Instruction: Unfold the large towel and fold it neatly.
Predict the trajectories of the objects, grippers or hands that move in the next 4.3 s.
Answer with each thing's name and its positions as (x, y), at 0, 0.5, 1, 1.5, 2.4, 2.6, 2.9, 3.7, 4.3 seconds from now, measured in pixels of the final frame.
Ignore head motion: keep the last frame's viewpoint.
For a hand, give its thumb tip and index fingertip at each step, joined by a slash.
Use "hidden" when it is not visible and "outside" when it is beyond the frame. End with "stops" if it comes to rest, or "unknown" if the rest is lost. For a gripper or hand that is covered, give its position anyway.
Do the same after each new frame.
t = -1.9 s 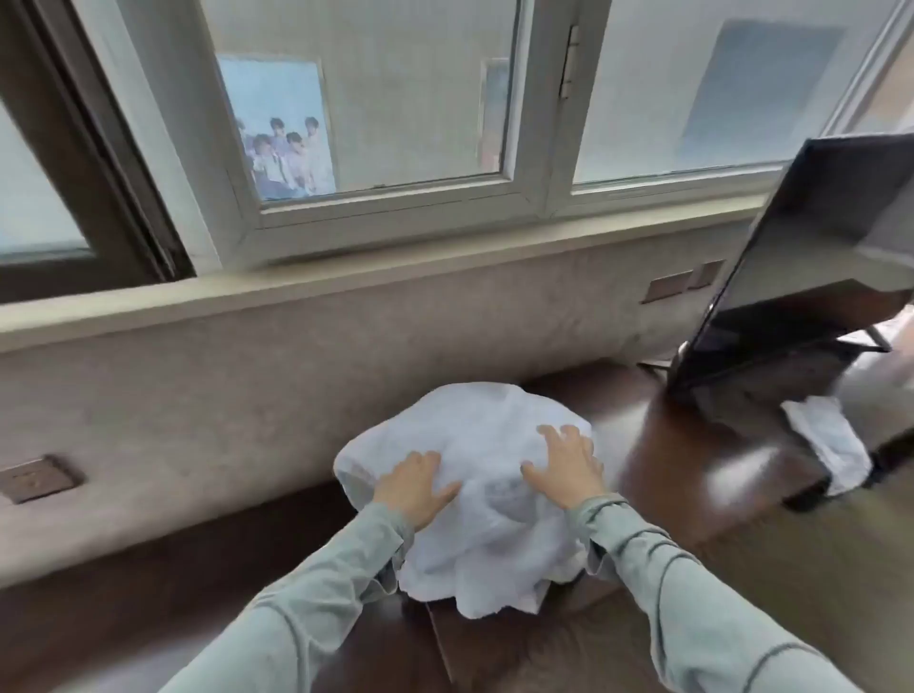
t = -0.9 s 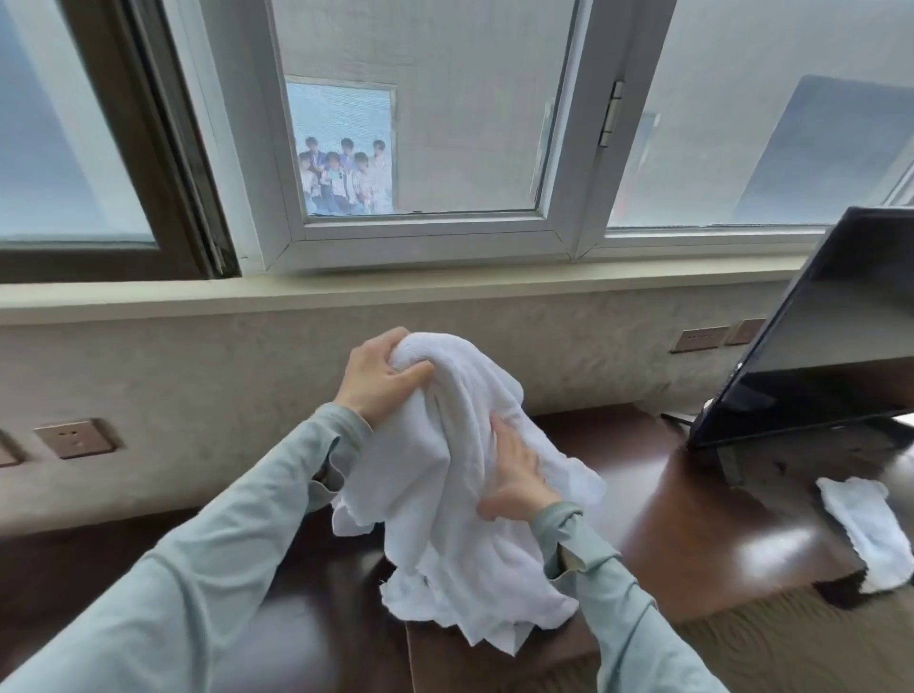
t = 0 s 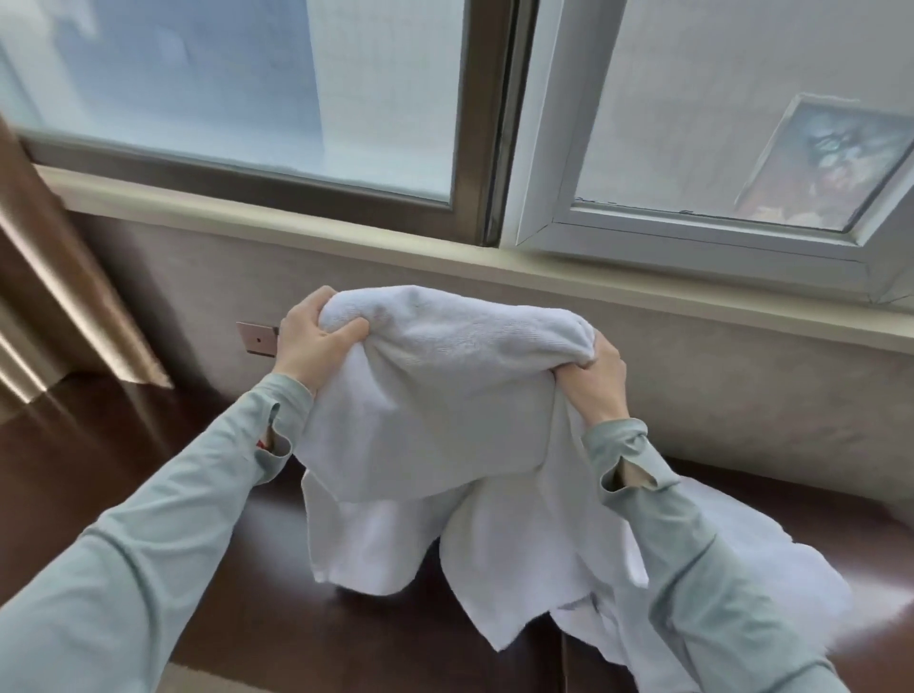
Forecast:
large white towel: (450, 436) (323, 424) (359, 530) (344, 540) (308, 532) (309, 537) (329, 530) (336, 541) (350, 519)
left hand: (361, 323)/(341, 329) (255, 365)/(240, 366) (322, 583)/(313, 572) (275, 511)/(217, 536) (289, 427)/(295, 441) (302, 445)/(301, 455) (326, 402)/(338, 411) (293, 532)/(278, 543) (268, 514)/(233, 538)
right hand: (557, 341)/(554, 323) (427, 400)/(432, 399) (444, 630)/(445, 580) (374, 519)/(387, 488) (322, 467)/(325, 467) (309, 477)/(325, 477) (372, 492)/(380, 478) (331, 487)/(342, 496) (287, 501)/(291, 514)

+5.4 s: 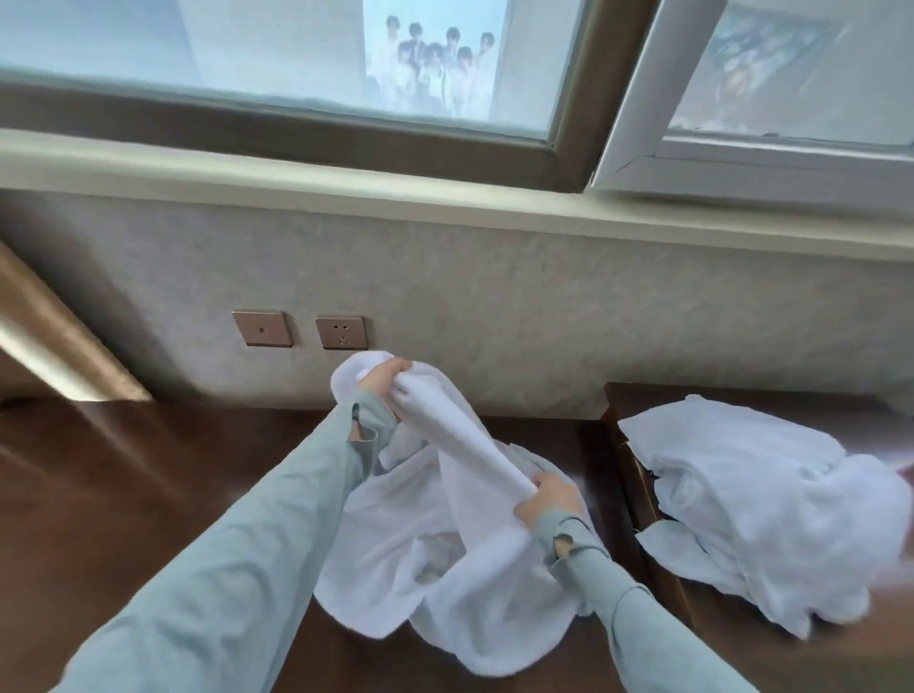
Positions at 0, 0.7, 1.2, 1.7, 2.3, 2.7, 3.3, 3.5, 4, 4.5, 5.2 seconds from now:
large white towel: (457, 522) (463, 317) (459, 266) (448, 254) (450, 241) (445, 397) (442, 488) (444, 493) (459, 483) (523, 452) (479, 493)
left hand: (412, 365)/(407, 384) (338, 17)/(312, 56) outside/(269, 37) outside outside (329, 241)/(317, 249) (441, 403)/(446, 383) (451, 419)/(447, 390) (415, 464)/(393, 431) (353, 509)/(364, 507) (398, 489)/(392, 486)
right hand: (524, 502)/(520, 489) (657, 151)/(695, 131) (710, 108)/(680, 130) (792, 61)/(765, 24) outside/(756, 2) (617, 338)/(605, 329) (401, 366)/(412, 361) (407, 359)/(419, 363) (458, 375)/(477, 380) (667, 323)/(684, 345) (456, 433)/(451, 432)

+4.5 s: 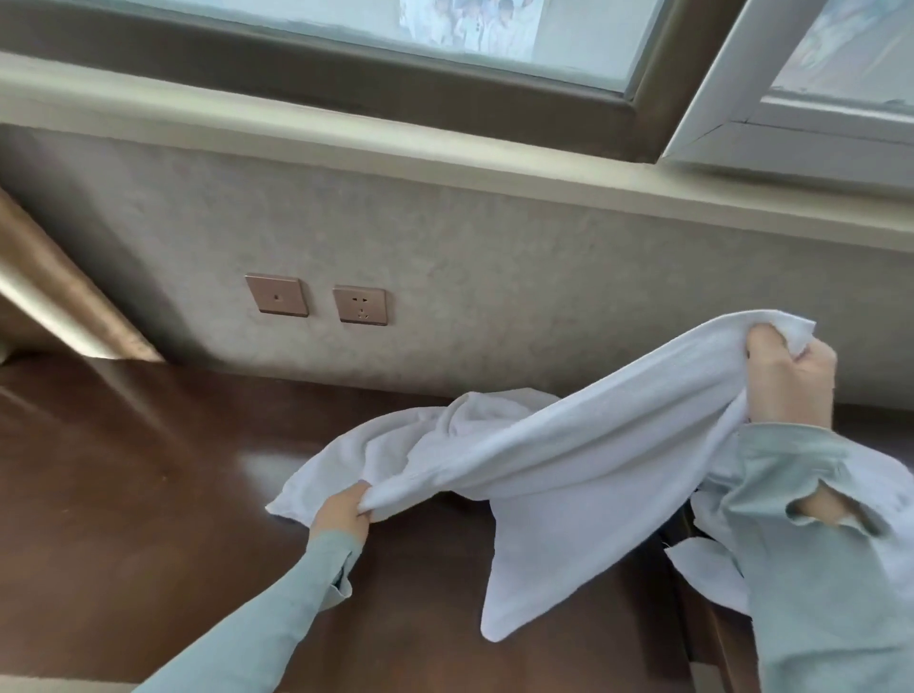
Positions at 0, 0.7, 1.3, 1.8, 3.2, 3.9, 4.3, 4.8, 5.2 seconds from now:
large white towel: (557, 464) (501, 501) (529, 482) (561, 455) (565, 499) (529, 504) (516, 499) (519, 487) (520, 484)
left hand: (362, 500)/(374, 498) (412, 487)/(406, 482) (413, 448)/(388, 454) (397, 395)/(387, 410) (471, 417)/(477, 430) (468, 421)/(466, 441) (417, 431)/(429, 440) (409, 417)/(417, 434) (394, 423)/(405, 446)
right hand: (759, 335)/(780, 365) (481, 434)/(475, 432) (581, 388)/(588, 397) (749, 311)/(746, 323) (473, 421)/(476, 414) (551, 425)/(512, 385) (505, 403)/(482, 393) (535, 402)/(502, 386) (534, 412)/(526, 396)

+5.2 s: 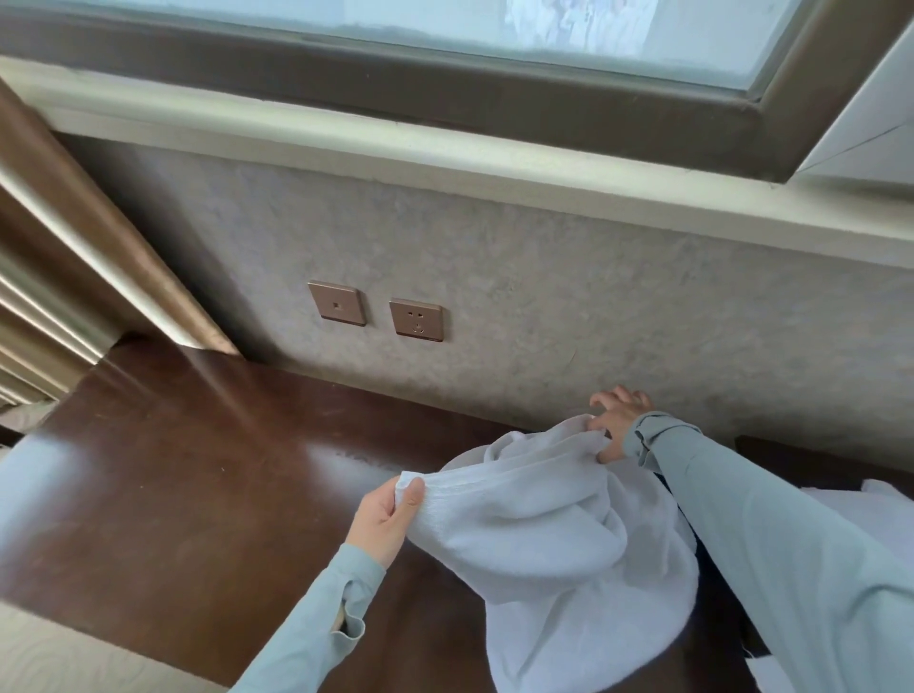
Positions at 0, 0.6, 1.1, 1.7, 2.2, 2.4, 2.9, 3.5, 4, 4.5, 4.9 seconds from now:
large white towel: (564, 550) (561, 528) (756, 347) (785, 231) (699, 264) (698, 331) (833, 458) (581, 411) (453, 494) (509, 654) (477, 613)
left hand: (422, 467)/(434, 489) (345, 402)/(354, 406) outside unknown
right hand: (594, 460)/(587, 438) (622, 428)/(632, 423) unknown

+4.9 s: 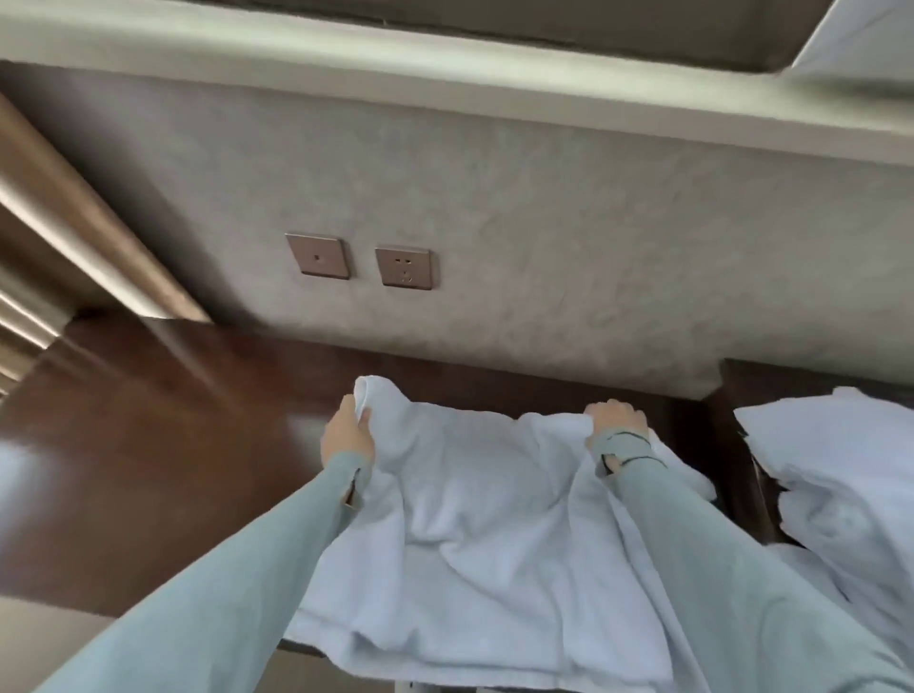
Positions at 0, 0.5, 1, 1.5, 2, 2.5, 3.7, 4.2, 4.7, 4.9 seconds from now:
large white towel: (493, 543) (496, 512) (440, 508) (470, 491) (461, 499) (469, 517) (491, 520) (508, 528) stops
left hand: (361, 407)/(359, 420) (368, 458)/(378, 427) (339, 482)/(326, 466) (306, 506)/(283, 493) (270, 574)/(241, 579) (315, 519)/(299, 480) (503, 458)/(527, 420) (548, 472)/(540, 423) (517, 427)/(530, 395) (518, 429)/(523, 394)
right hand: (594, 437)/(589, 416) (371, 415)/(378, 386) (349, 369)/(348, 356) (324, 474)/(325, 449) (325, 509)/(310, 481) (369, 518)/(350, 487) (685, 453)/(685, 422) (653, 521)/(672, 491) (682, 646)/(719, 636) (652, 632)/(711, 634)

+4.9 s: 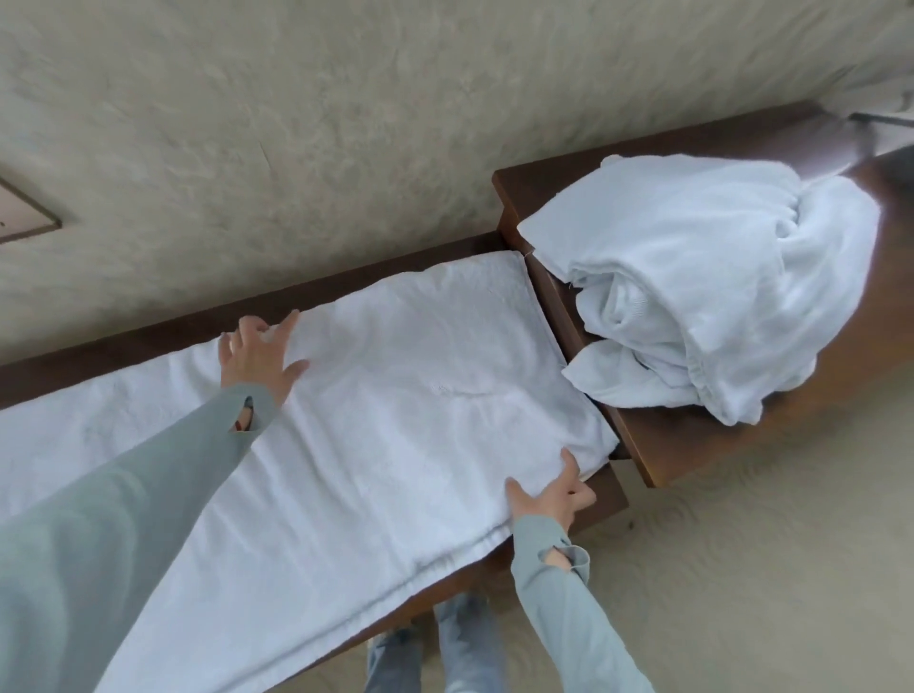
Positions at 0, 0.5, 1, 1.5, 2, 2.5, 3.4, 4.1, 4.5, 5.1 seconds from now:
large white towel: (328, 464) (285, 475) (253, 494) (259, 502) (266, 505) (261, 499) (257, 499) (238, 483) (250, 487) (260, 482)
left hand: (302, 355)/(290, 311) (194, 419)/(185, 393) (129, 436)/(131, 393) (412, 587)/(432, 479) (384, 555)/(388, 505) (404, 504)/(410, 473) (412, 379)/(408, 379) (395, 291)/(406, 301) (337, 331)/(316, 343) (314, 302)/(276, 307)
right hand: (510, 481)/(559, 452) (509, 484)/(546, 450) (469, 507)/(503, 472) (548, 480)/(563, 462) (446, 477)/(438, 443) (511, 452)/(524, 417) (490, 410)/(474, 357) (478, 465)/(457, 408) (392, 505)/(358, 443) (382, 531)/(354, 468)

